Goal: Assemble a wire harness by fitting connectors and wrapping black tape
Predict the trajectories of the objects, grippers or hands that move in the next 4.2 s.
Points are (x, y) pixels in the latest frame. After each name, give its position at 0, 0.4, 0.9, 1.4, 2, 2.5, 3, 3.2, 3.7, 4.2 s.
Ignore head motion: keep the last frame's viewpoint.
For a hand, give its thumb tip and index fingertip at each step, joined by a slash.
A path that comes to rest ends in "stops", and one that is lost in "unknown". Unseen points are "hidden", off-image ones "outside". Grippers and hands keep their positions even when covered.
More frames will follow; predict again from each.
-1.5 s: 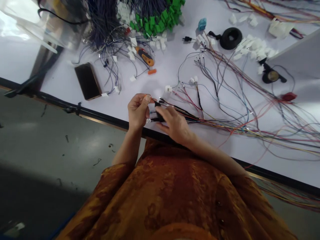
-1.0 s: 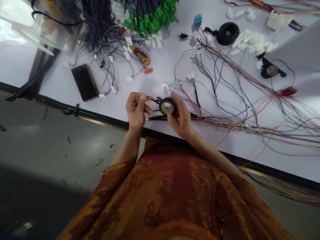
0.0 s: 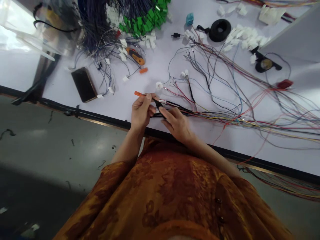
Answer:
black tape roll: (169, 104) (171, 108) (178, 101) (174, 111) (171, 123) (167, 123) hidden hidden hidden hidden
multicolored wire harness with taped branches: (189, 112) (197, 115) (204, 115) (192, 113) (189, 115) (180, 117) (180, 118) (184, 116) (182, 116) (180, 117)
left hand: (149, 92)/(154, 96) (149, 95)/(153, 98) (150, 95)/(153, 99) (164, 97)/(167, 101) (170, 131)/(173, 128) (163, 116)/(164, 118) (168, 107)/(168, 112) (173, 105)/(171, 110) (172, 103)/(171, 109) (174, 124)/(175, 124)
right hand: (162, 120)/(159, 111) (170, 106)/(167, 96) (182, 93)/(180, 89) (173, 122)/(168, 113) (165, 110)/(165, 110) (170, 107)/(172, 108) (171, 113)/(173, 117) (164, 98)/(166, 98) (154, 94)/(157, 99) (153, 102)/(155, 107)

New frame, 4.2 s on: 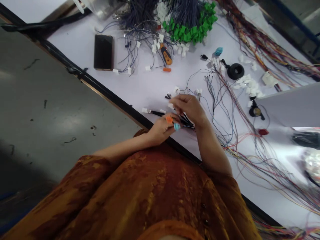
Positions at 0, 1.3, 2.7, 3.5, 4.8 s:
black tape roll: hidden (174, 124) (186, 108) (181, 114) (182, 114)
left hand: (181, 126)/(181, 127) (182, 117)/(176, 125) (193, 104)/(185, 108) (189, 110)/(182, 113) (188, 110)/(180, 114)
right hand: (171, 99)/(169, 105) (183, 98)/(183, 97) (183, 80)/(191, 87) (191, 97)/(188, 88) (181, 78)/(185, 82)

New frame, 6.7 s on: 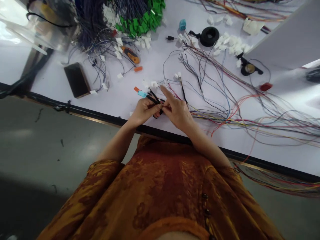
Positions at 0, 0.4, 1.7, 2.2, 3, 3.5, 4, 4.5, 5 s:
black tape roll: (159, 111) (165, 108) (169, 114) (173, 100) (173, 102) (185, 102) (181, 100) (185, 100) (189, 100)
multicolored wire harness with taped branches: (180, 113) (182, 112) (185, 108) (188, 111) (189, 113) (186, 112) (192, 112) (189, 110) (191, 108)
left hand: (165, 106)/(160, 112) (164, 112)/(163, 112) (165, 94)/(163, 98) (170, 105)/(171, 105) (169, 107)/(170, 108) (175, 100)/(172, 103) (182, 112)/(183, 111) (183, 104)/(182, 104) (183, 92)/(179, 97)
right hand: (163, 107)/(160, 88) (158, 102)/(164, 100) (172, 117)/(171, 105) (175, 96)/(176, 93) (176, 97)/(177, 94) (189, 104)/(189, 95) (184, 100)/(184, 99) (185, 109)/(184, 105) (183, 117)/(181, 111)

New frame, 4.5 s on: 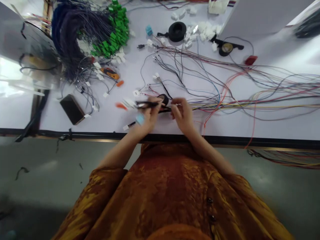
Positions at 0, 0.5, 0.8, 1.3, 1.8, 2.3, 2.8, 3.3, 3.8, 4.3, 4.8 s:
black tape roll: (162, 101) (169, 99) (172, 98) (180, 103) (170, 102) (184, 100) (174, 114) (172, 107) (169, 100) (178, 104) hidden
multicolored wire harness with taped branches: (171, 108) (171, 107) (173, 108) (173, 109) (178, 114) (175, 108) (177, 109) (177, 106) (176, 109) (174, 108) (171, 108)
left hand: (160, 105)/(162, 105) (157, 94)/(158, 99) (162, 111)/(164, 112) (168, 97)/(167, 101) (174, 115)/(176, 117) (170, 104)/(169, 103) (170, 97)/(167, 102) (173, 98)/(175, 98) (173, 113)/(176, 114) (170, 106)/(169, 106) (171, 106)/(169, 108)
right hand: (167, 108)/(166, 105) (168, 117)/(165, 112) (171, 95)/(172, 92) (178, 103)/(181, 95) (174, 101)/(175, 98) (184, 98)/(184, 94) (172, 117)/(173, 107) (163, 119)/(167, 106) (175, 104)/(168, 101) (175, 109)/(171, 101) (171, 113)/(170, 115)

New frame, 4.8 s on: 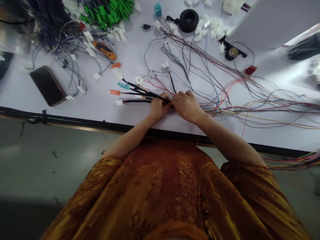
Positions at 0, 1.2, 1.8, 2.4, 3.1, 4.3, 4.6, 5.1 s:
multicolored wire harness with taped branches: (172, 103) (166, 104) (168, 108) (171, 108) (172, 107) (165, 106) (162, 104) (162, 104)
short gray wire with white connector: (101, 73) (101, 73) (101, 73) (101, 73) (101, 73) (82, 83) (92, 70) (90, 54)
left hand: (172, 101)/(169, 103) (148, 73)/(144, 86) (121, 100)/(119, 107) (159, 108)/(160, 104) (164, 121)/(169, 109) (87, 85)/(85, 81) (97, 71)/(98, 71) (91, 68)/(98, 61)
right hand: (171, 108)/(170, 110) (170, 101)/(170, 104) (170, 109)/(169, 108) (172, 109)/(171, 104) (175, 111)/(175, 100) (184, 110)/(184, 107) (185, 108)/(184, 102) (92, 44)/(97, 57)

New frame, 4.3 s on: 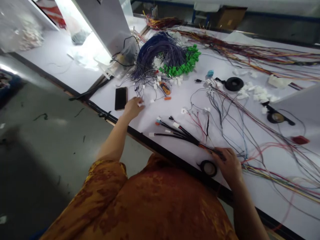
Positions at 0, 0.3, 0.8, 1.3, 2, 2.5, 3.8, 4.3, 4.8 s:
short gray wire with white connector: (142, 104) (153, 98) (174, 105) (183, 130) (202, 141) (196, 148) (196, 148) (196, 148) (200, 143)
left hand: (144, 105)/(143, 102) (154, 99)/(154, 99) (172, 111)/(177, 108) unknown
right hand: (213, 153)/(213, 149) (215, 151)/(215, 145) (168, 91)/(166, 97) (239, 150)/(233, 151) (206, 130)/(204, 127) (223, 107)/(226, 102) (204, 129)/(205, 130) (202, 131)/(202, 130) (205, 129)/(206, 131)

